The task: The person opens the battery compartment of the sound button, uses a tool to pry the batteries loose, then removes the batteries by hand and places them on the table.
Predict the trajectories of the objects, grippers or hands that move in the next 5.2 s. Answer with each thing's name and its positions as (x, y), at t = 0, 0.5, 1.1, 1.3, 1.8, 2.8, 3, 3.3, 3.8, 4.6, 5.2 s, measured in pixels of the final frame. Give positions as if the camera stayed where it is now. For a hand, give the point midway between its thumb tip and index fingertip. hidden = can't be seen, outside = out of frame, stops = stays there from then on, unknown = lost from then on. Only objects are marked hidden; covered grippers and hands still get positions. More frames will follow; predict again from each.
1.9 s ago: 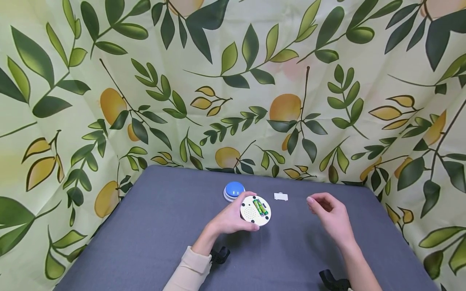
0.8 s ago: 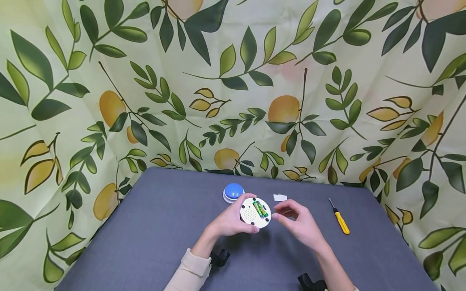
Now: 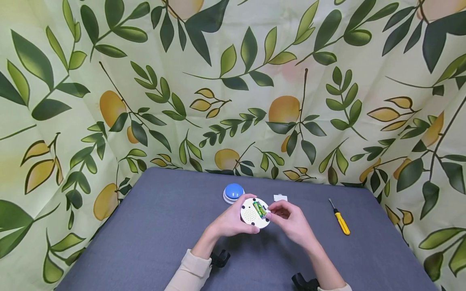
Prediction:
green battery: (261, 208) (261, 208) (261, 207) (262, 207) (268, 206) (283, 197) (282, 198) (282, 201) stops
right hand: (269, 215) (269, 214) (270, 212) (272, 211) (277, 208) (292, 199) (291, 199) (290, 203) (290, 206) (290, 202) (287, 194)

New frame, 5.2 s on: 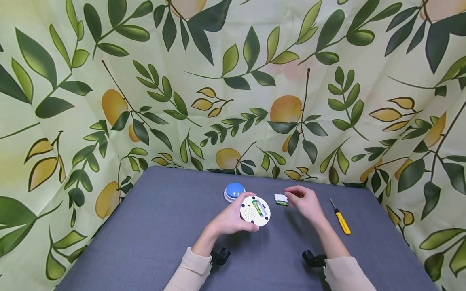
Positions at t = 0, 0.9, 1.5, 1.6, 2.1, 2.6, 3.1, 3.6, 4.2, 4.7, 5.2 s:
green battery: (258, 209) (259, 208) (259, 209) (259, 209) (260, 210) (262, 209) (265, 210) (271, 210) (279, 205) stops
right hand: (288, 194) (273, 195) (262, 204) (260, 205) (260, 206) (268, 205) (273, 208) (279, 213) (288, 208) stops

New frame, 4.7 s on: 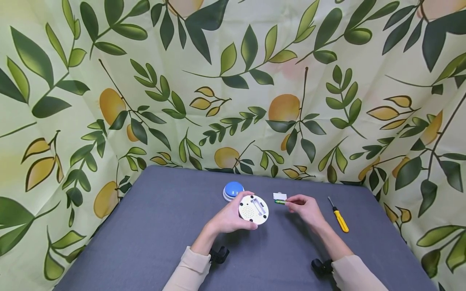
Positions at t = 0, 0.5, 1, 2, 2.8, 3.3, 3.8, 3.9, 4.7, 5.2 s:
round sound button with white base and dark top: (253, 210) (253, 210) (254, 211) (255, 212) (257, 212) (263, 207) (268, 210) (270, 212) (288, 215) (297, 214)
right hand: (289, 204) (289, 205) (291, 206) (292, 207) (281, 212) (275, 214) (274, 215) (275, 216) (293, 218) (304, 218)

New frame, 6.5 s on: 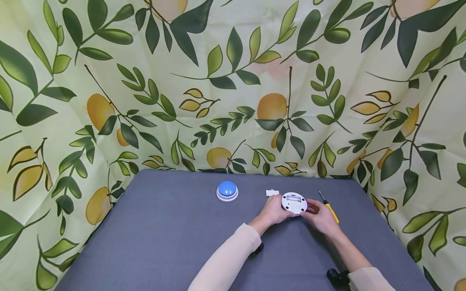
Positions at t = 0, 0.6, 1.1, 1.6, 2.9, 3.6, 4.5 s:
left hand: (294, 211) (283, 208) (265, 199) (245, 193) (222, 189) (224, 193) (228, 192)
right hand: (308, 209) (306, 200) (290, 192) (270, 189) (237, 189) stops

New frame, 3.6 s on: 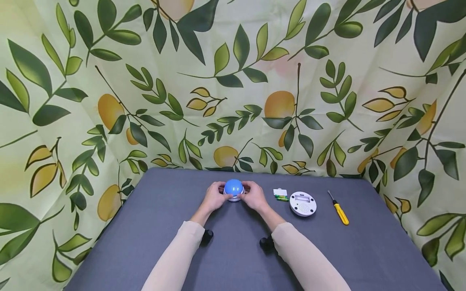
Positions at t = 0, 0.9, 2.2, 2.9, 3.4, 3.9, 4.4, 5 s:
blue sound button with white base: (234, 189) (237, 189) (247, 208) (252, 196) (258, 189) (260, 191) (261, 195) (260, 196)
left hand: (231, 192) (234, 190) (244, 210) (245, 194) (248, 191) (251, 191) stops
right hand: (242, 191) (245, 191) (257, 211) (260, 203) (267, 194) (271, 195) stops

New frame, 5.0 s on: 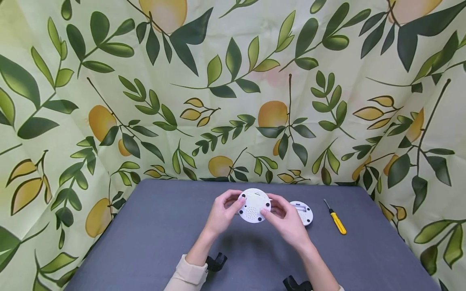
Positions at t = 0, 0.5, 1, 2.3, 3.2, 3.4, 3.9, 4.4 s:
blue sound button with white base: (254, 205) (251, 202) (253, 201) (244, 208) (240, 205) stops
white battery cover: (256, 199) (252, 196) (255, 194) (247, 200) (242, 198) stops
left hand: (247, 199) (245, 198) (248, 198) (249, 209) (245, 207) stops
right hand: (264, 206) (261, 208) (263, 206) (257, 211) (247, 198) (245, 199) stops

